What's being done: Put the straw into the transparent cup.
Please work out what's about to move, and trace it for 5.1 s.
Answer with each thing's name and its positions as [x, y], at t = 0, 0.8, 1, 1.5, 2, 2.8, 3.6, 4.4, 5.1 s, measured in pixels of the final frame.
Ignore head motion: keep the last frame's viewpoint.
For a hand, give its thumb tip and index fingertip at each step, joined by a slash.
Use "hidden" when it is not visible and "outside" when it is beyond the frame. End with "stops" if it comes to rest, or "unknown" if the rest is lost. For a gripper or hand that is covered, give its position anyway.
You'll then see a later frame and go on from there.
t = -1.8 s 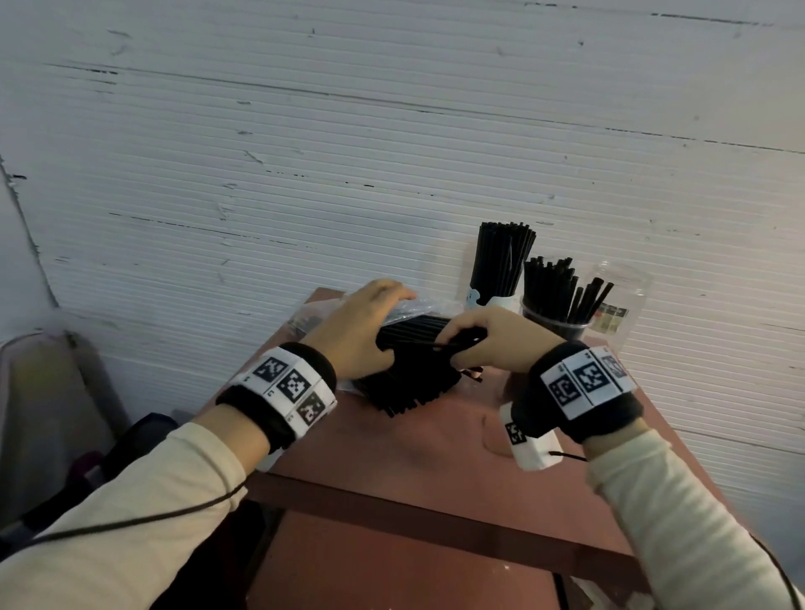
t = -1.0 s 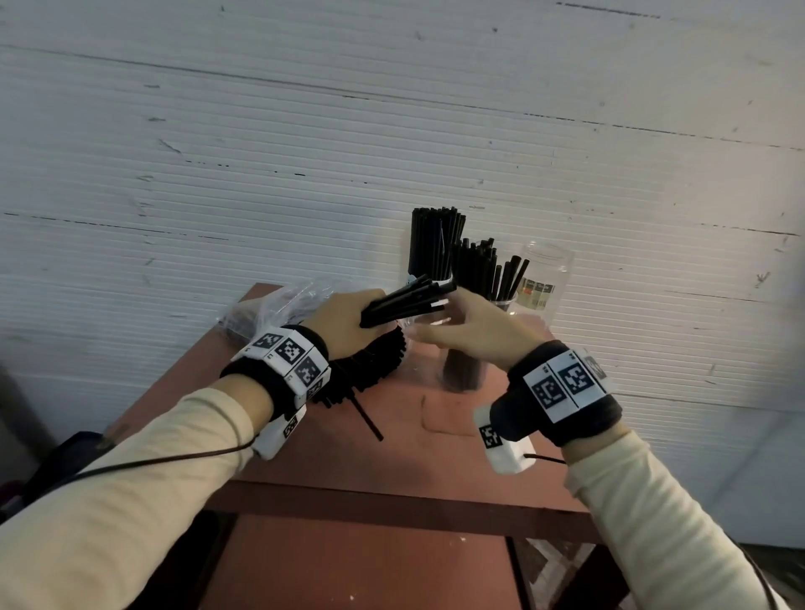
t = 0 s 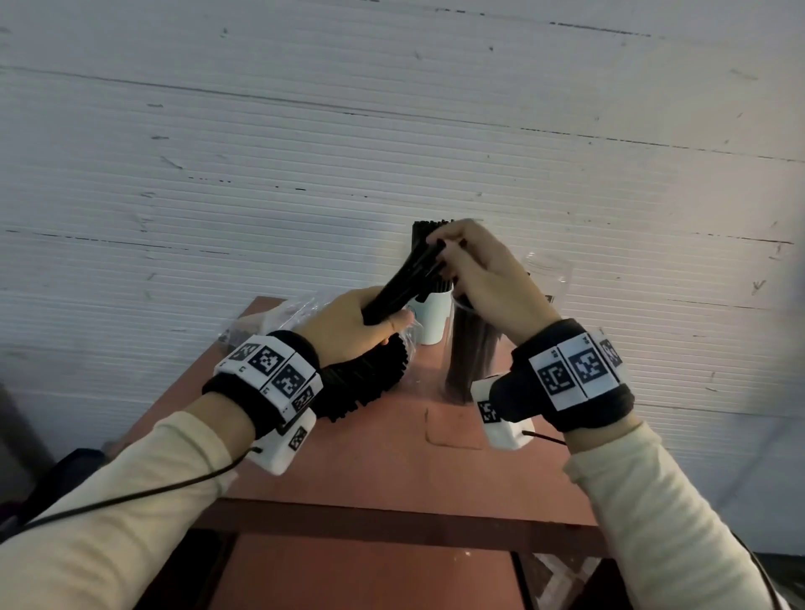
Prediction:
bundle of black straws: [390, 299] [431, 363] [431, 367] [460, 373] [563, 225] [493, 285] hidden hidden hidden
left hand: [411, 311]/[398, 327] [468, 392]/[463, 385] [472, 386]/[452, 402] [496, 419]/[497, 429] [508, 331]/[446, 256] [499, 330]/[476, 286] [500, 328]/[477, 287] [403, 310]/[411, 278] [285, 331]/[315, 310]
right hand: [446, 244]/[429, 245] [418, 305]/[411, 286] [416, 311]/[413, 270] [431, 362]/[443, 362] [544, 204]/[548, 210] [475, 262]/[489, 238] [491, 240]/[477, 236] [450, 268]/[427, 263] [300, 380]/[307, 366]

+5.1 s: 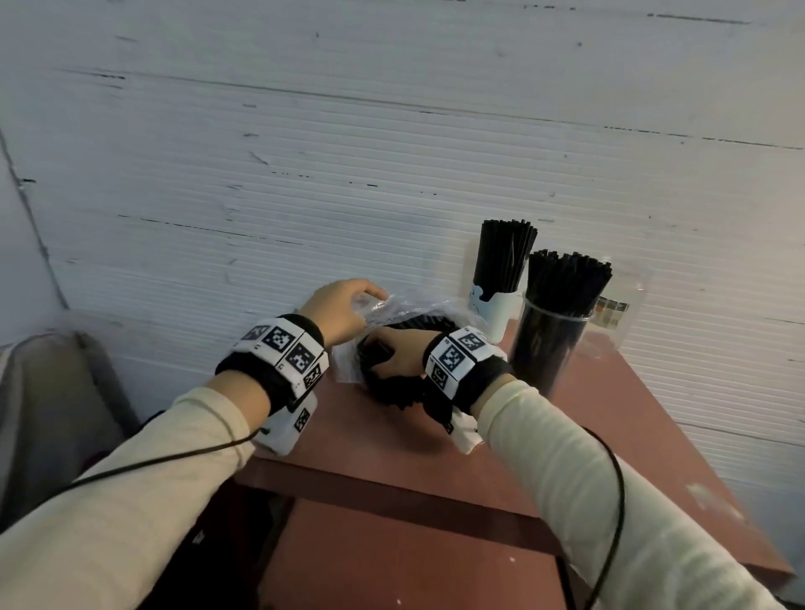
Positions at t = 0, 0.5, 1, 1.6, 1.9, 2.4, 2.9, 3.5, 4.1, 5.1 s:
bundle of black straws: hidden hidden [421, 337] [484, 337] [520, 307] [517, 352] [514, 365] [515, 341] [633, 256] [591, 254]
left hand: [358, 319]/[386, 301] [354, 320]/[377, 296] [360, 324]/[377, 293] [485, 354]/[479, 339] [542, 335]/[525, 338] [537, 376]/[542, 361] [552, 387]/[541, 387] [548, 367]/[523, 383] [590, 338]/[541, 274] [572, 337]/[546, 284]
right hand: [370, 368]/[374, 354] [395, 355]/[386, 341] [420, 356]/[407, 346] [497, 362]/[477, 344] [559, 250]/[548, 206] [505, 283]/[493, 250] [510, 291]/[504, 276] [537, 295]/[559, 231] [606, 233]/[618, 235] [553, 247]/[563, 253]

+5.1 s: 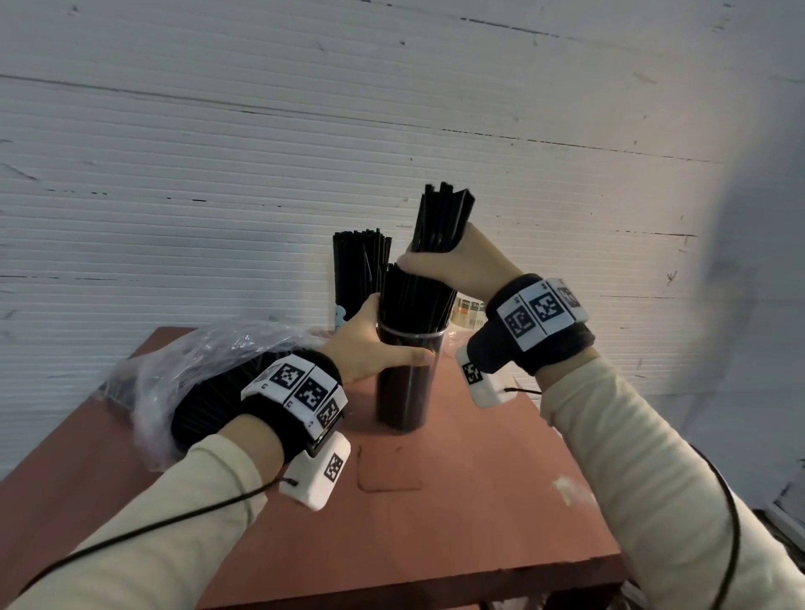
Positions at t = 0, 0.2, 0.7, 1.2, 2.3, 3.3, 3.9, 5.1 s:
bundle of black straws: [434, 264] [423, 286] hidden hidden hidden hidden hidden hidden
bundle of black straws: hidden hidden hidden hidden hidden hidden [297, 393] [380, 390]
left hand: [431, 355]/[402, 298] [433, 356]/[408, 299] [432, 356]/[402, 303] [436, 357]/[404, 306] [214, 328]/[237, 307] [172, 380]/[206, 343] [183, 372]/[209, 337] [430, 394]/[424, 400]
right hand: [394, 261]/[409, 265] [390, 250]/[414, 214] [407, 268]/[391, 244] [428, 276]/[415, 241] [262, 381]/[256, 375] [238, 413]/[205, 410] [290, 412]/[261, 408] [363, 320]/[349, 276]

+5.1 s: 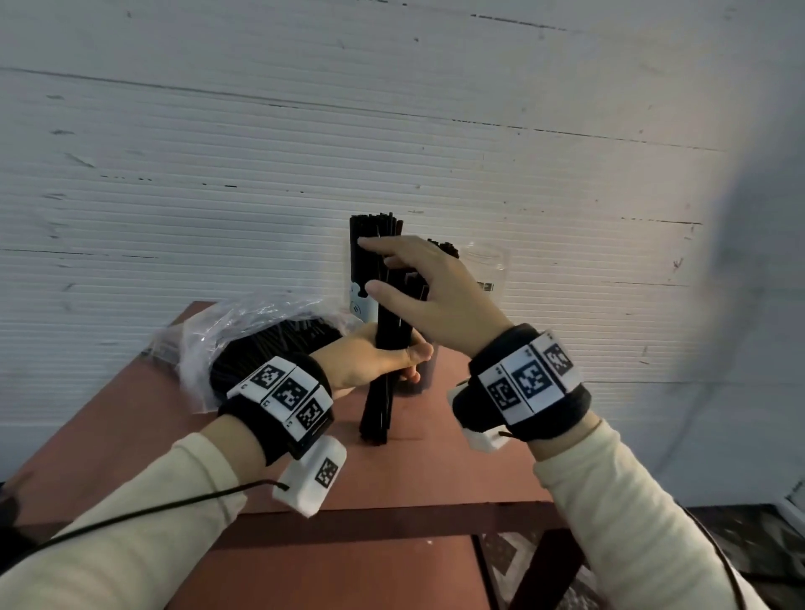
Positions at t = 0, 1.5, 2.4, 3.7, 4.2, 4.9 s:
bundle of black straws: [389, 352] [485, 205] [462, 218] [426, 287] hidden hidden
left hand: [431, 352]/[426, 359] [440, 317]/[399, 253] [436, 305]/[434, 286] [434, 329]/[411, 281] stops
right hand: [373, 282]/[362, 245] [459, 184]/[470, 203] [436, 205]/[453, 221] [424, 242]/[424, 211] [421, 248]/[421, 220] [410, 217]/[427, 157]

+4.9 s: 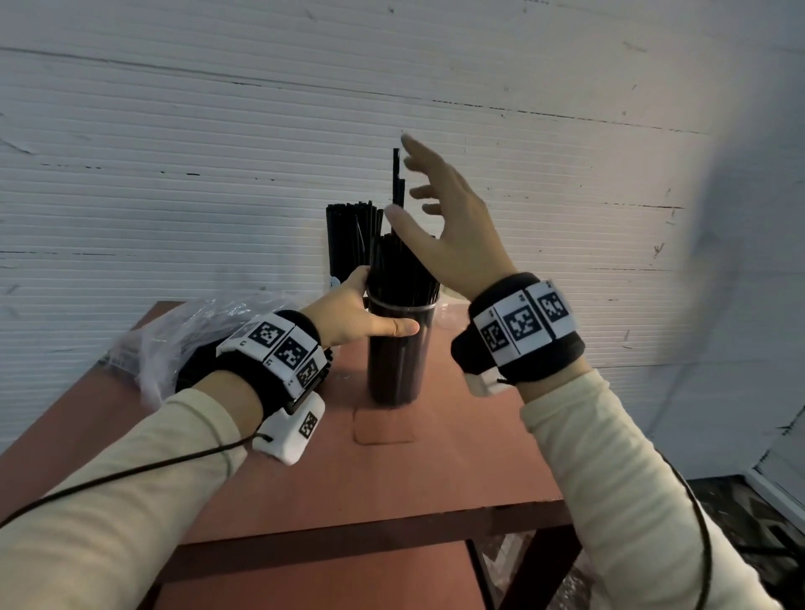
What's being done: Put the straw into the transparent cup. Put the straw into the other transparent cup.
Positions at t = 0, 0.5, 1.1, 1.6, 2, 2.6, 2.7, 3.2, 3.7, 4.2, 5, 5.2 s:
tall transparent cup: [398, 353] [398, 353] [398, 353] [398, 353] [398, 353] [398, 353] [398, 353] [398, 353] [398, 353] [401, 335] [396, 286] [396, 278]
left hand: [422, 328]/[391, 276] [397, 329]/[376, 278] [394, 329]/[375, 280] [397, 329]/[376, 281] [403, 329]/[376, 280] [394, 328]/[375, 279] [395, 329]/[376, 279] [395, 327]/[377, 280] [399, 333]/[378, 276] [358, 251]/[315, 213] [370, 283]/[334, 256] [368, 282]/[331, 256]
right hand: [392, 205]/[409, 138] [401, 218]/[392, 185] [420, 236]/[410, 193] [419, 247]/[415, 224] [408, 231]/[409, 188] [411, 227]/[415, 196] [420, 221]/[420, 207] [402, 257]/[396, 215] [389, 275]/[432, 203] [391, 288]/[396, 261] [381, 242]/[423, 241] [394, 247]/[442, 232]

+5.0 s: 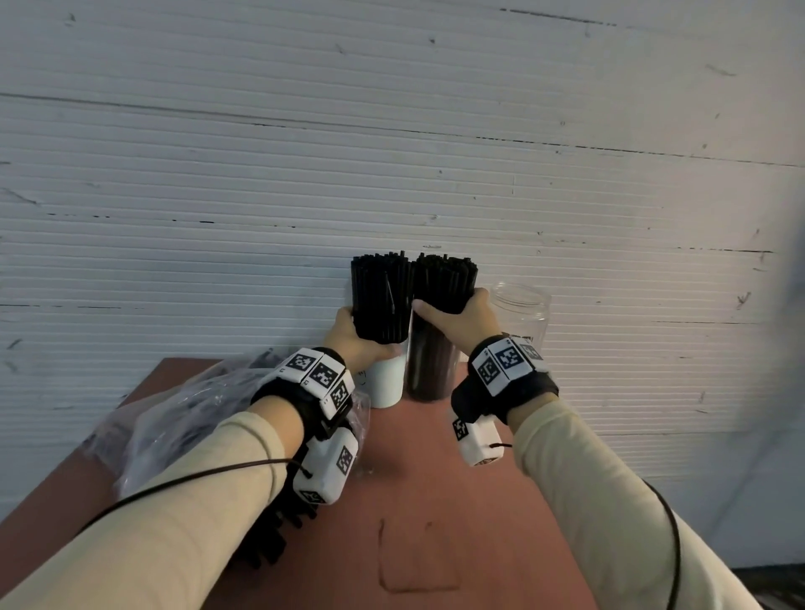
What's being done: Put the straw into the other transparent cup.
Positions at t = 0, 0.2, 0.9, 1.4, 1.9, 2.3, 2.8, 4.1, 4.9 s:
bundle of black straws: hidden hidden hidden hidden hidden hidden [225, 451] [293, 448] [332, 390]
clear plastic jar with label: [519, 322] [519, 322] [515, 343] [447, 413] [424, 458] [420, 447] stops
left hand: [401, 347]/[359, 312] [399, 346]/[356, 312] [399, 347]/[366, 314] [307, 374]/[312, 341] [163, 449]/[227, 418] [170, 421]/[210, 383] [98, 429]/[176, 392] [305, 498]/[313, 401] [395, 403]/[379, 409]
right hand: [416, 301]/[464, 296] [432, 310]/[488, 288] [500, 320]/[548, 307] [437, 385]/[479, 350] [392, 404]/[458, 325] [200, 459]/[217, 469] [225, 478]/[208, 438] [282, 489]/[246, 467] [266, 352]/[294, 174]

